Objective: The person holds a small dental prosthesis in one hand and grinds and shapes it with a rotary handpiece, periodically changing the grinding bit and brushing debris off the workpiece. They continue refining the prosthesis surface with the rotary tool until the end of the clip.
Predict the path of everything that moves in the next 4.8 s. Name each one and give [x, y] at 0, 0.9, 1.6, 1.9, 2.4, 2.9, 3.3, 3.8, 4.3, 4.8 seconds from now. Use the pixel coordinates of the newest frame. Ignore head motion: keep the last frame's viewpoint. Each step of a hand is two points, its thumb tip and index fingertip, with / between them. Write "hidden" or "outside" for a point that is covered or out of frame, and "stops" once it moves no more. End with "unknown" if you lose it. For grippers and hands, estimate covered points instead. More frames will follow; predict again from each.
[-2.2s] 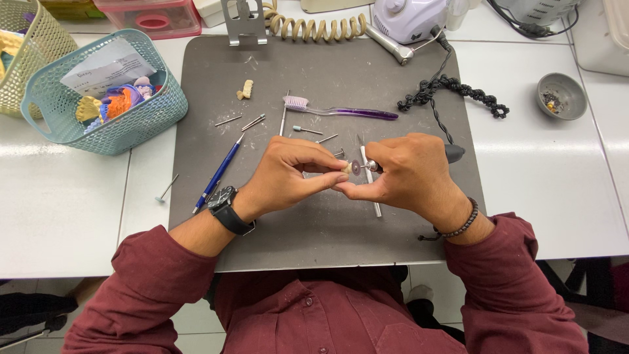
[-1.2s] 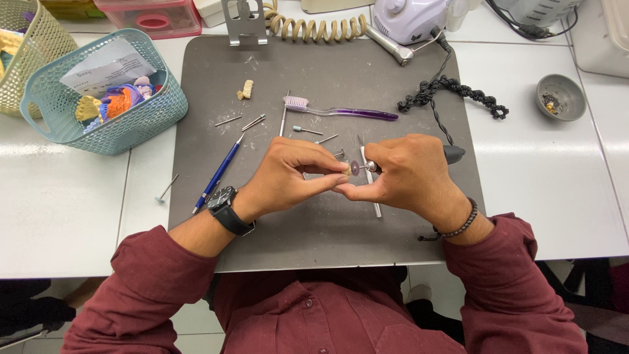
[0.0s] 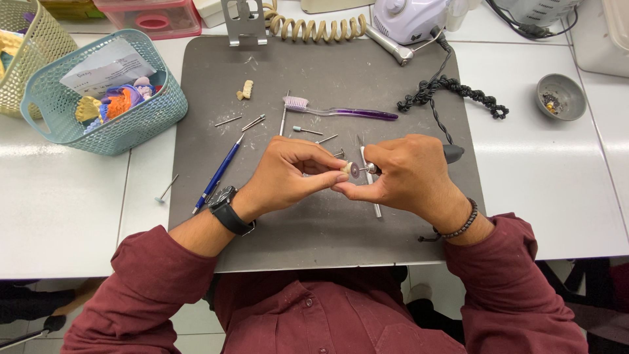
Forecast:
black rotary handpiece with grinding disc: [375, 169] [376, 169] [377, 169] [377, 173] [398, 170] [381, 163] [378, 165] [379, 166] stops
left hand: [340, 176]/[342, 168] [341, 177]/[343, 169] [339, 177]/[342, 170] [339, 175]/[343, 167] [336, 168]/[347, 154] [341, 176]/[347, 166] [341, 177]/[347, 167] [342, 177]/[347, 166] [344, 179]/[344, 170] [343, 180]/[345, 171]
right hand: [340, 185]/[385, 174] [341, 184]/[385, 174] [342, 188]/[386, 175] [341, 186]/[383, 176] [356, 170]/[369, 158] [342, 186]/[389, 169] [341, 189]/[386, 173] stops

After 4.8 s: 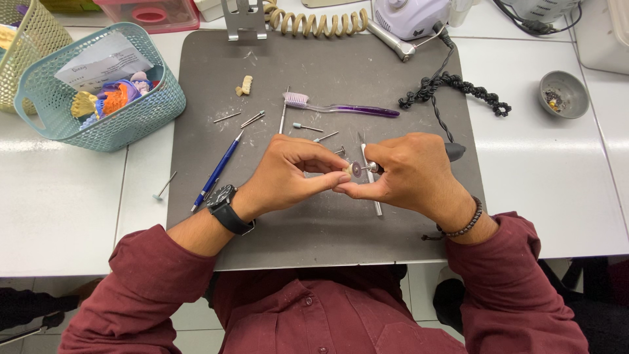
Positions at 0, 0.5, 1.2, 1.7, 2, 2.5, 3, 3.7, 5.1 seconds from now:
small ivory dental prosthesis: [348, 169] [348, 169] [349, 168] [350, 168] [350, 168] [350, 168] [349, 168] [349, 154] [347, 145]
black rotary handpiece with grinding disc: [377, 167] [377, 168] [378, 169] [378, 168] [379, 167] [378, 169] [378, 170] [406, 165] [399, 160]
left hand: [343, 177]/[345, 168] [342, 175]/[344, 166] [341, 174]/[343, 167] [341, 175]/[343, 168] [342, 175]/[344, 166] [341, 174]/[343, 167] [342, 174]/[344, 165] [335, 159]/[346, 147] [340, 154]/[347, 137]
right hand: [342, 186]/[384, 171] [341, 187]/[384, 172] [341, 185]/[387, 174] [342, 186]/[385, 173] [342, 185]/[386, 174] [343, 185]/[386, 174] [342, 185]/[386, 174] [356, 166]/[362, 146] [355, 157]/[355, 140]

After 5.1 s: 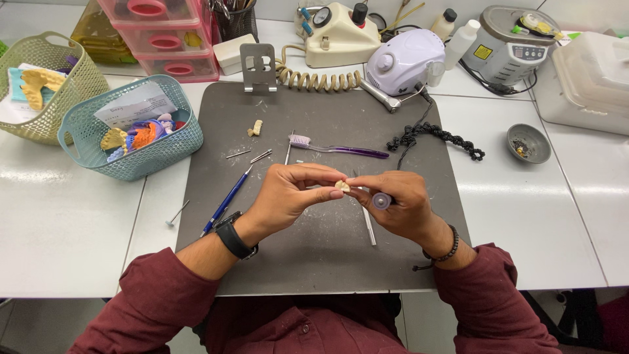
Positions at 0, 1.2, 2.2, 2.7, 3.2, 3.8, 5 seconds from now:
small ivory dental prosthesis: [342, 186] [343, 199] stops
black rotary handpiece with grinding disc: [388, 200] [370, 200] stops
left hand: [336, 193]/[342, 179] [333, 209]/[339, 198] [335, 211]/[340, 204] stops
right hand: [349, 196]/[350, 181] [335, 216]/[380, 204] [335, 218]/[379, 208] stops

